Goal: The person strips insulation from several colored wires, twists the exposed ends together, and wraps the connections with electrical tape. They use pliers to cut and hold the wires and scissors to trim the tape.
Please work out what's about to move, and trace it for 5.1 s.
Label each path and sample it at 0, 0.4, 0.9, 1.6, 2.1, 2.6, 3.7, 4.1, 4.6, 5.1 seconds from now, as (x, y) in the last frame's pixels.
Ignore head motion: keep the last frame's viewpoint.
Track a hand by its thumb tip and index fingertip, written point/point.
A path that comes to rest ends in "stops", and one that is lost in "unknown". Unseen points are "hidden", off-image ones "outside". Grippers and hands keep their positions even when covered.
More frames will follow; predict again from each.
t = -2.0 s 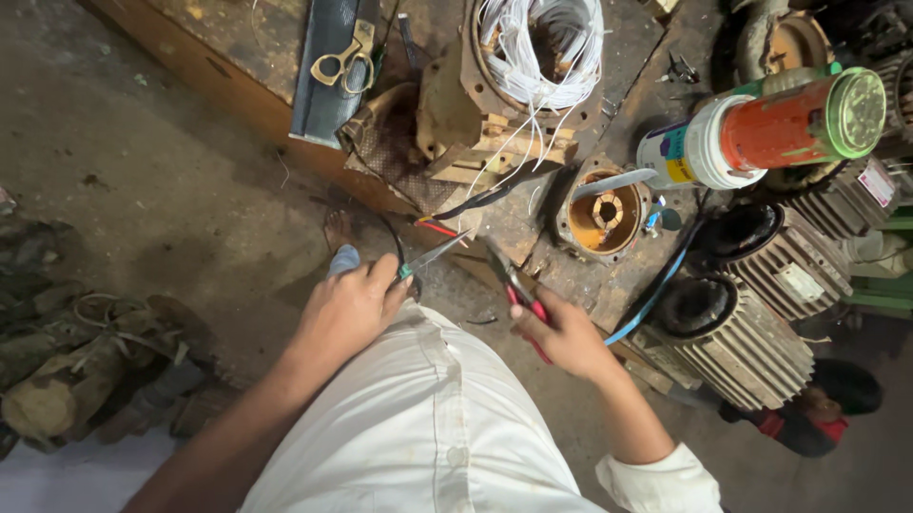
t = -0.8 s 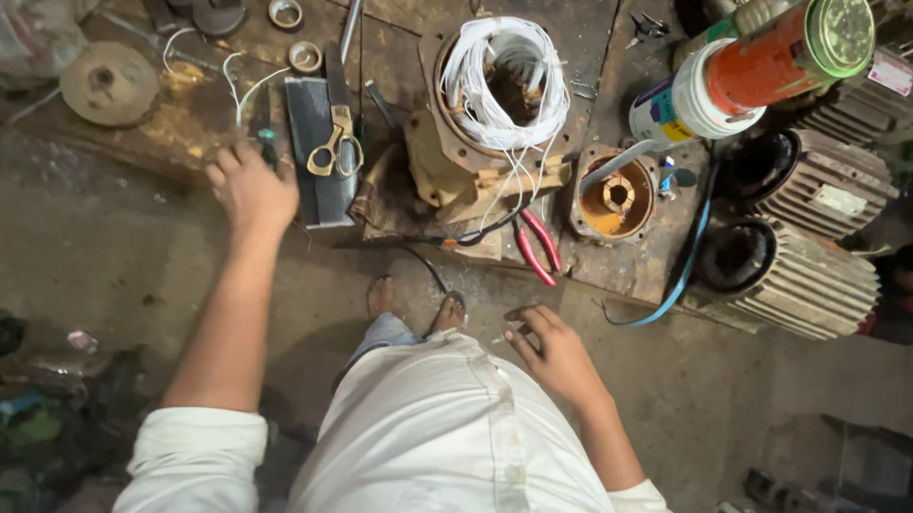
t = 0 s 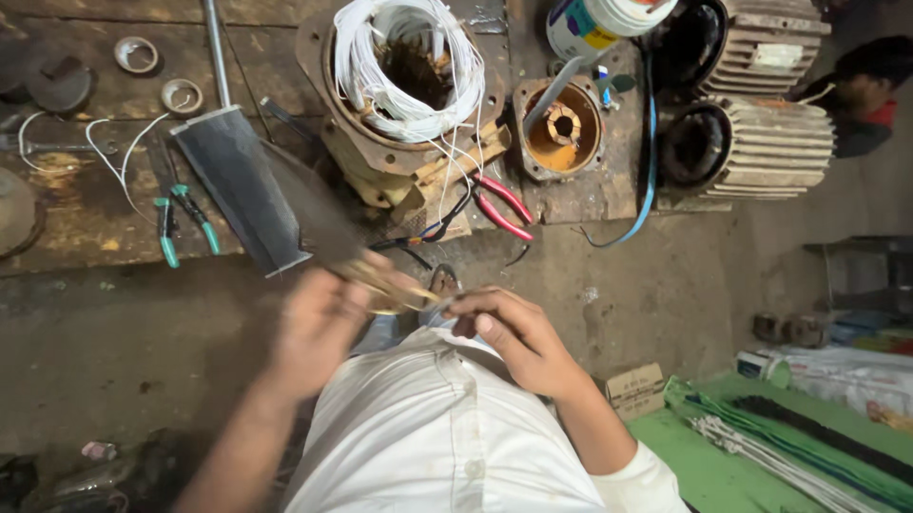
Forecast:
brass-handled scissors: (349, 256) (536, 340) (567, 265) (523, 294) (500, 302) (501, 303) (500, 302) (503, 304) (520, 294) (516, 208)
black cable with colored wires: (435, 231) (435, 231) (435, 231) (453, 252) (467, 256) (469, 254) (468, 254) (470, 249) (464, 254) (448, 251)
left hand: (365, 282)/(384, 259) (495, 331)/(521, 316) (462, 276)/(456, 259) (466, 270)/(457, 262) (483, 272)/(469, 269) (485, 269)/(476, 262) (487, 271)/(477, 266) (485, 271)/(475, 270) (485, 266)/(482, 265) (458, 270)/(462, 261)
right hand: (479, 321)/(465, 317) (499, 337)/(484, 302) (526, 328)/(526, 315) (512, 348)/(516, 350) (492, 353)/(489, 344) (483, 355)/(499, 356) (477, 348)/(498, 356) (486, 344)/(501, 354) (507, 334)/(483, 325) (489, 238)/(485, 232)

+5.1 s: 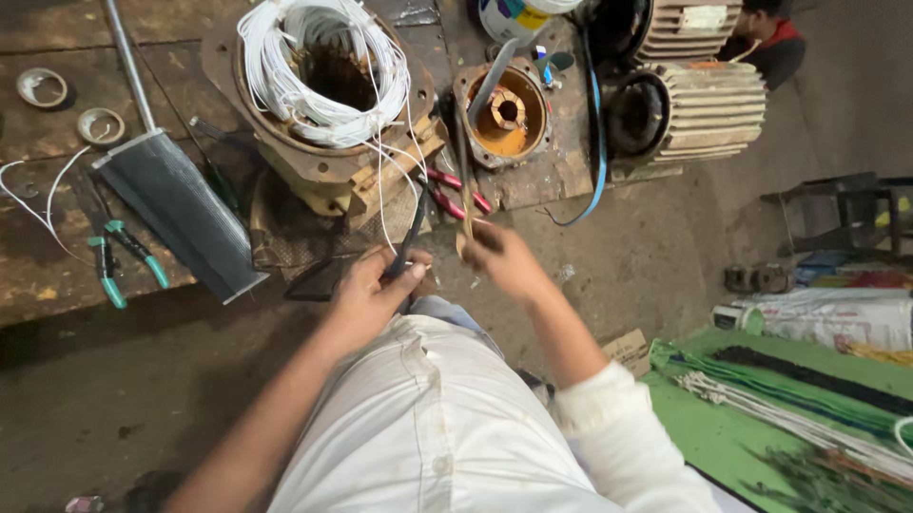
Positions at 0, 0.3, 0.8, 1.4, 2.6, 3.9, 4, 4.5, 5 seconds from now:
red-handled pliers: (448, 188) (439, 187) (465, 231) (506, 282) (476, 280) (477, 289) (478, 289) (493, 288) (505, 272)
brass-handled scissors: (466, 200) (438, 106) (438, 106) (438, 106) (438, 106) (438, 106) hidden hidden hidden
black cable with colored wires: (405, 251) (393, 254) (410, 253) (433, 249) (434, 247) (426, 242) (427, 242) (445, 228) (436, 232)
left hand: (423, 269)/(426, 258) (407, 277)/(405, 269) (424, 274)/(418, 266) (453, 266)/(451, 255) (452, 263)/(445, 253) (446, 255)/(440, 248) (451, 254)/(441, 246) (469, 244)/(464, 232) (460, 243)/(454, 240)
right hand: (451, 232)/(448, 227) (443, 175)/(452, 150) (472, 234)/(468, 242) (484, 321)/(515, 276) (466, 296)/(470, 282) (468, 304)/(480, 300) (472, 306)/(484, 303) (479, 287)/(473, 281) (489, 276)/(488, 263)

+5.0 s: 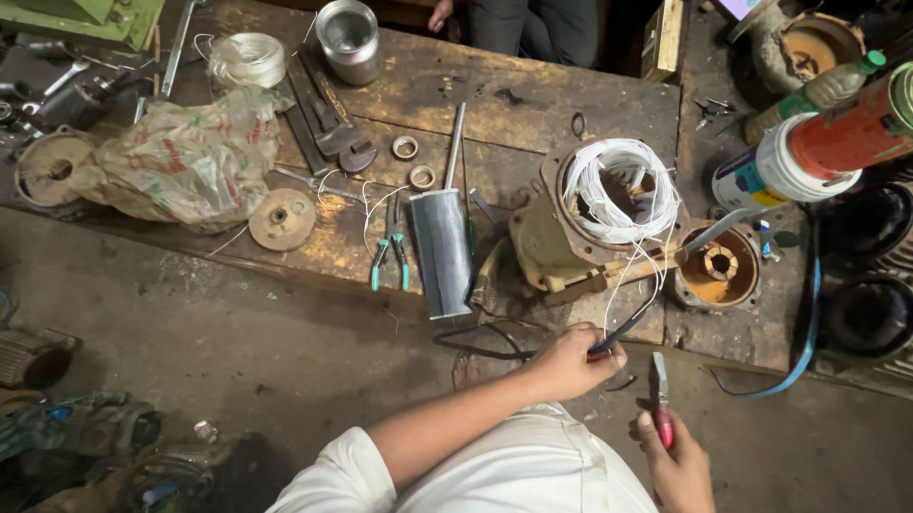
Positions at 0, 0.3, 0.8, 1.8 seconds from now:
red-handled pliers: (662, 408) (644, 407) (637, 412) (630, 308)
black cable with colored wires: (609, 341) (609, 340) (607, 343) (585, 329)
left hand: (631, 359)/(623, 354) (636, 358)/(625, 354) (630, 368)/(622, 350) (619, 347)/(604, 338)
right hand: (638, 405)/(638, 394) (623, 411)/(628, 400) (618, 419)/(621, 412) (614, 303)/(627, 269)

